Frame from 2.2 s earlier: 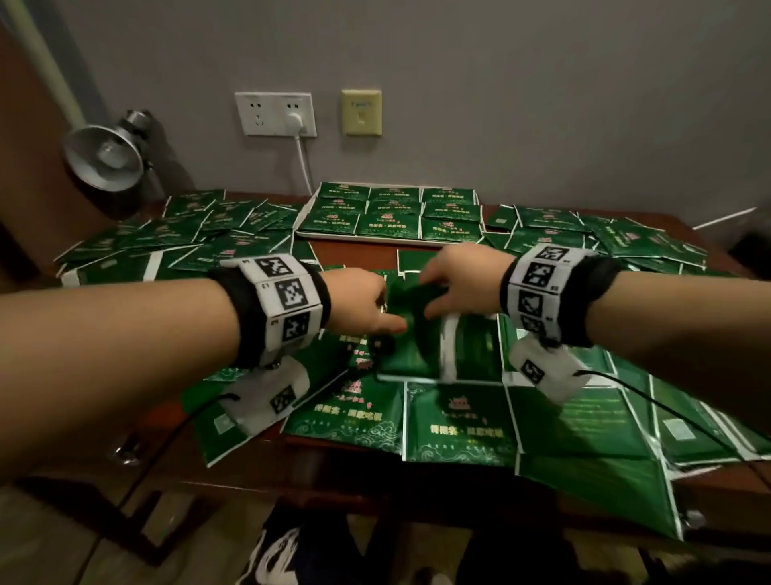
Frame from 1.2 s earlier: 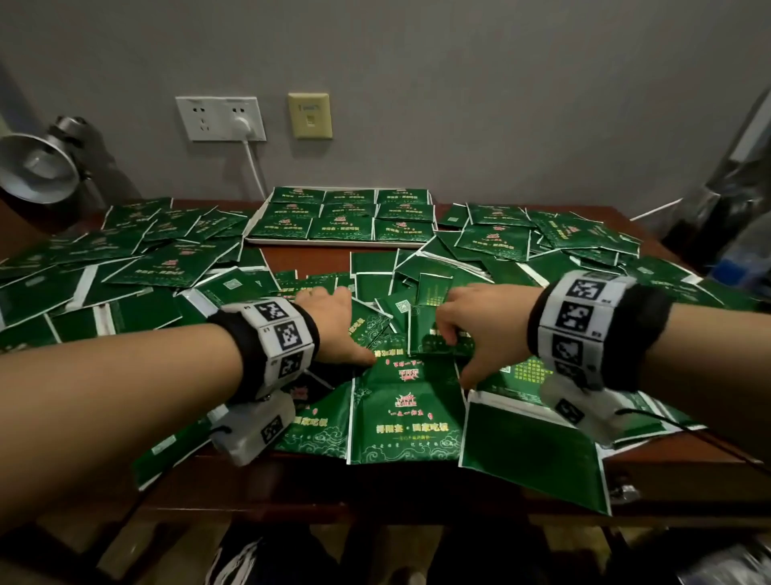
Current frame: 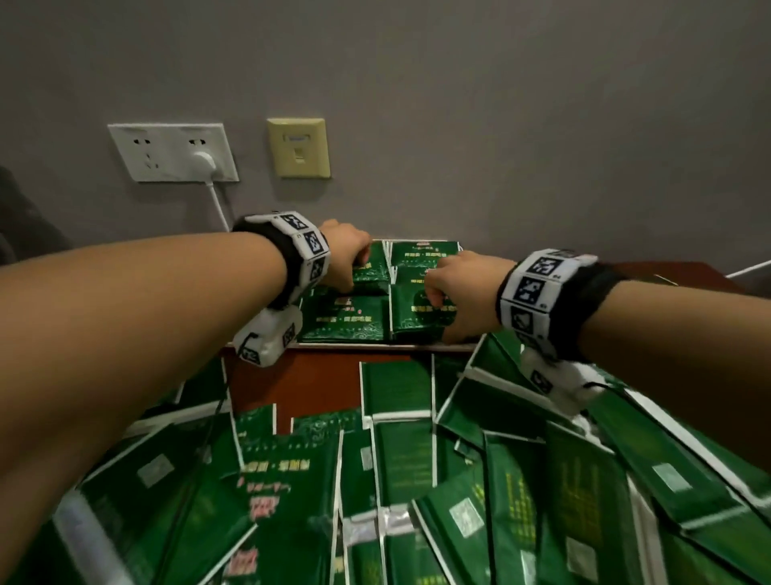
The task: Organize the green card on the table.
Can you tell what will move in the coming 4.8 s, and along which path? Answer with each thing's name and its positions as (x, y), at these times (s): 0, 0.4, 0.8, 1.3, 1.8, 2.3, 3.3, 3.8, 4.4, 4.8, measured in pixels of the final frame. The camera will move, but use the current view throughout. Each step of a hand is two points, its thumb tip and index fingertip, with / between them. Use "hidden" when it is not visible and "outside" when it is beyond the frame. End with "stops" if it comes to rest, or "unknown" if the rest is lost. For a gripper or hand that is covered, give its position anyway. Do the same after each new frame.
green packet: (367, 265) (348, 281) stops
green packet: hidden hidden (541, 554) (542, 525) outside outside outside outside outside outside
left hand: (348, 285)/(359, 264) (319, 276)/(343, 264) (328, 514)/(339, 514) outside outside/(408, 555) outside outside outside outside/(309, 532) outside
right hand: (441, 343)/(440, 306) (437, 371)/(437, 339) outside/(530, 520) outside/(589, 555) (467, 584)/outside outside/(521, 513) outside/(524, 498) (482, 563)/(515, 576) outside outside

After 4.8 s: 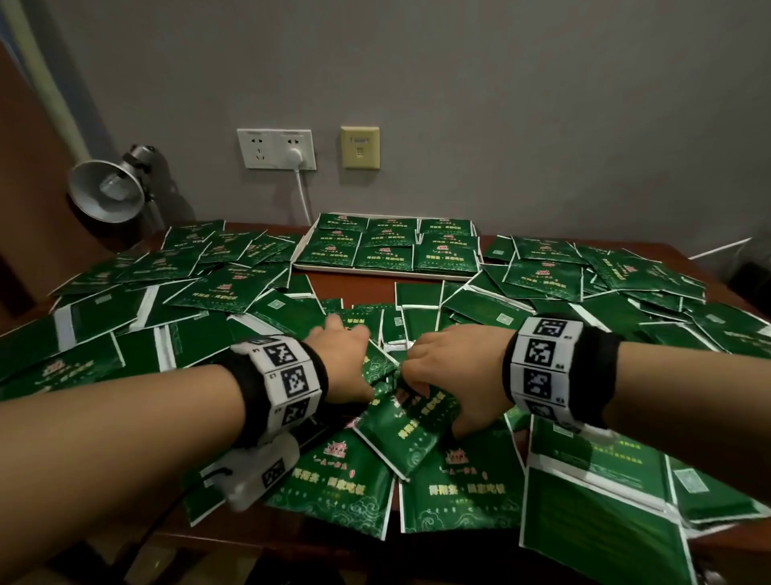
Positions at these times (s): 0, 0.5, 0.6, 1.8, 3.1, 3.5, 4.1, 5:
green packet: (376, 362) (342, 285) (333, 256) (321, 251) stops
green packet: (407, 425) (401, 324) (399, 295) (383, 253) stops
green packet: (463, 476) (463, 476) (463, 476) (463, 476) (433, 406) (434, 370) (431, 359) (397, 419)
green packet: (335, 476) (335, 476) (335, 476) (335, 476) (369, 474) (372, 408) (300, 333) (348, 357)
left hand: (372, 395)/(359, 358) (330, 310)/(333, 281) (321, 279)/(325, 255) (380, 359)/(393, 334) (351, 535)/(375, 424) (343, 417)/(374, 415) (314, 286)/(316, 293) (343, 386)/(342, 346)
right hand: (446, 438)/(420, 391) (422, 348)/(422, 321) (416, 314)/(418, 292) (432, 417)/(422, 365) (399, 407)/(411, 366) (407, 339)/(439, 344) (420, 322)/(447, 325) (434, 416)/(397, 389)

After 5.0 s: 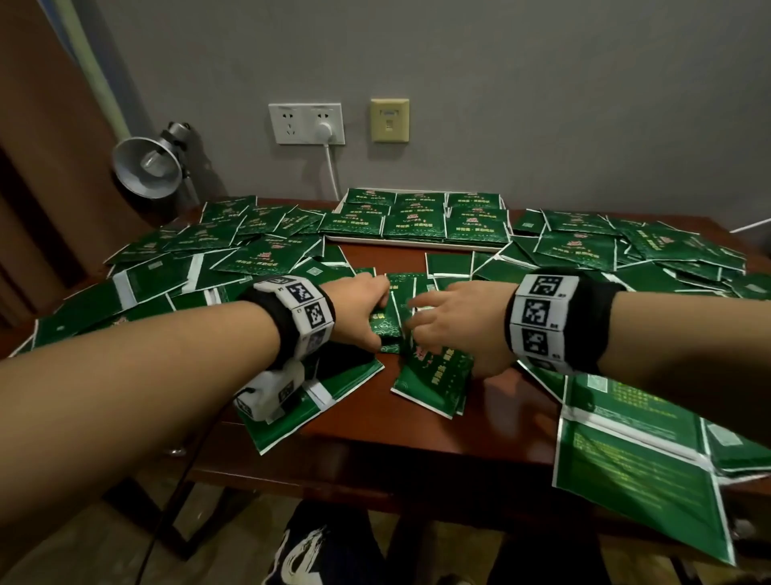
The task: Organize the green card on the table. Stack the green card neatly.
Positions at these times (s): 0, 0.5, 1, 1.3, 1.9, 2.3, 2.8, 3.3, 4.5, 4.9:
green packet: (434, 374) (423, 285) (412, 189) (409, 204) (419, 206) stops
green packet: (384, 320) (360, 233) (374, 192) (376, 208) (361, 207) stops
green packet: (380, 312) (380, 312) (380, 312) (380, 312) (380, 312) (374, 313) (415, 264) (439, 255) (467, 300) (458, 215)
green packet: (311, 396) (311, 396) (311, 396) (311, 396) (311, 396) (314, 391) (316, 389) (391, 335) (427, 304) (380, 191)
left hand: (381, 345)/(379, 308) (355, 259)/(357, 228) (365, 206)/(372, 183) (365, 213)/(375, 203) (358, 291)/(361, 281) (323, 392)/(349, 305) (336, 388)/(372, 328) (399, 296)/(401, 288) (420, 337)/(410, 304) (370, 219)/(367, 193)
right hand: (470, 373)/(433, 348) (442, 308)/(443, 286) (426, 199)/(433, 185) (415, 208)/(424, 198) (400, 330)/(406, 295) (371, 346)/(396, 304) (426, 256)/(432, 255) (456, 242)/(457, 247) (477, 326)/(481, 297) (454, 232)/(460, 211)

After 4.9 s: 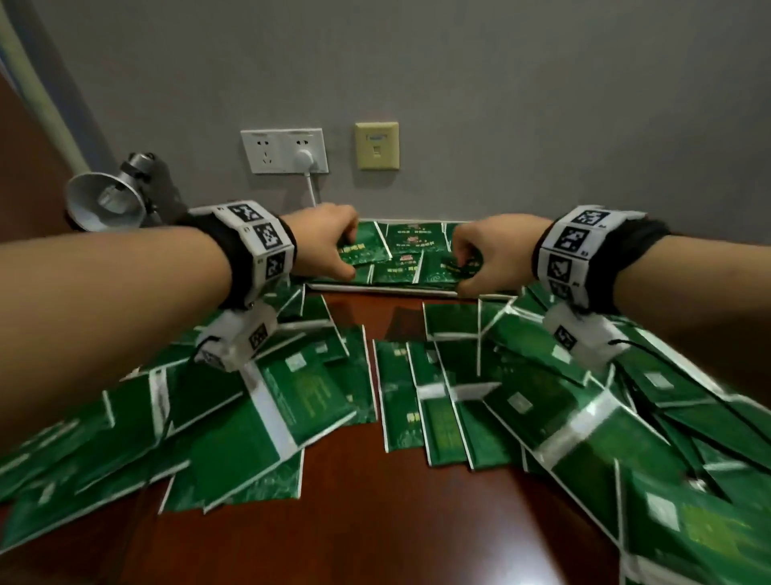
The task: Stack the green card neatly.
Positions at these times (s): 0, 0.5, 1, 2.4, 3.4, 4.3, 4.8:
green packet: (461, 265) (406, 210) (416, 229) stops
green packet: (365, 245) (369, 210) (359, 232) stops
green packet: hidden hidden hidden (485, 430) (492, 455) (465, 415) (445, 391)
green packet: (693, 531) (693, 531) (693, 531) (693, 531) (583, 455) (537, 454) (500, 452)
left hand: (354, 275)/(350, 243) (359, 224)/(362, 209) (352, 219)/(357, 211) (428, 388)/(454, 389) (474, 463)/(503, 455) (464, 457)/(444, 412) (437, 427)/(423, 383)
right hand: (457, 288)/(464, 261) (415, 219)/(418, 206) (424, 226)/(424, 218) (526, 494)/(495, 411) (579, 477)/(580, 413) (593, 484)/(520, 429) (543, 507)/(516, 449)

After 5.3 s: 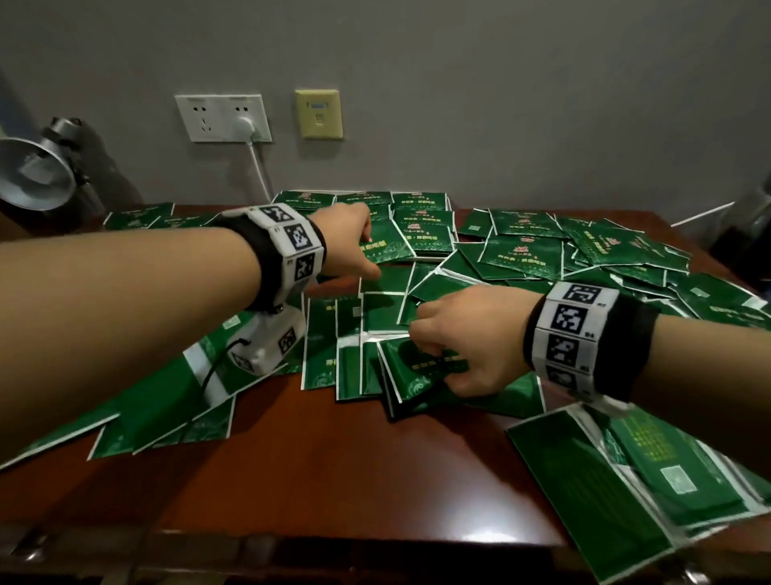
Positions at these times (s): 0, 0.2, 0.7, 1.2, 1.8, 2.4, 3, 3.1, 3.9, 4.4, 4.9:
green packet: (385, 241) (389, 222) (393, 203) (399, 172) (408, 197) (417, 200) stops
green packet: (422, 365) (426, 331) (431, 290) (435, 207) (414, 211) (426, 217) stops
green packet: (448, 287) (448, 287) (448, 287) (448, 287) (448, 287) (448, 287) (407, 376) (393, 404) (406, 361) (382, 345) (373, 324)
green packet: hidden (400, 372) (400, 372) (400, 372) (400, 372) (400, 372) (400, 372) (400, 372) (400, 372) (395, 387) (406, 323)
left hand: (381, 274)/(366, 240) (385, 252)/(371, 219) (391, 228)/(377, 201) (396, 195)/(384, 170) (393, 192)/(404, 183) (396, 311)/(402, 291) (375, 426)/(380, 360) (373, 437)/(374, 383) (372, 347)/(382, 304) (345, 351)/(381, 327) (365, 341)/(373, 313)
right hand: (448, 387)/(437, 354) (452, 347)/(444, 322) (444, 314)/(441, 284) (441, 233)/(442, 209) (415, 220)/(424, 203) (458, 348)/(465, 314) (435, 440)/(409, 393) (428, 427)/(401, 406) (419, 390)/(439, 322) (451, 446)/(406, 396) (414, 328)/(415, 323)

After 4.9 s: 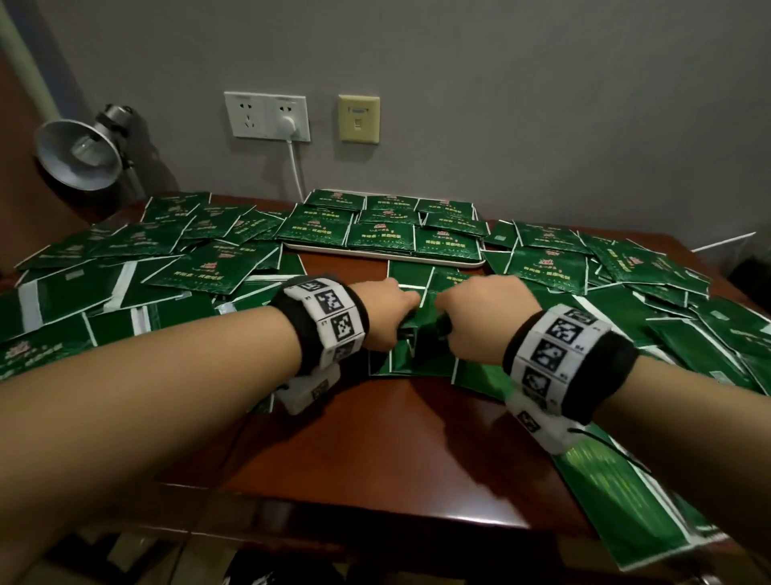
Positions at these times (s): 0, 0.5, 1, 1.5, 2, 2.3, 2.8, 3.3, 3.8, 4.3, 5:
green packet: (407, 320) (375, 297) (377, 304) (374, 298) (343, 243) (333, 193) (330, 204) (323, 209) stops
green packet: (431, 323) (444, 369) (434, 355) (423, 361) (419, 268) (396, 200) (376, 207) (389, 210) stops
green packet: hidden hidden hidden hidden (424, 337) (424, 337) (424, 337) (424, 337) (448, 378) (429, 361) (420, 362)
left hand: (397, 335)/(405, 310) (399, 318)/(355, 280) (376, 335)/(366, 301) (374, 331)/(363, 300) (324, 267)/(325, 239) (315, 207)/(320, 187) (319, 213)/(328, 189) (396, 319)/(404, 301) (426, 430)/(435, 365) (405, 354)/(403, 357) (399, 367)/(408, 348)
right hand: (449, 325)/(449, 321) (430, 333)/(465, 333) (471, 344)/(429, 311) (453, 374)/(431, 337) (430, 286)/(433, 260) (407, 217)/(413, 198) (389, 216)/(389, 200) (463, 364)/(467, 320) (486, 432)/(448, 375) (456, 399)/(443, 369) (442, 346)/(430, 329)

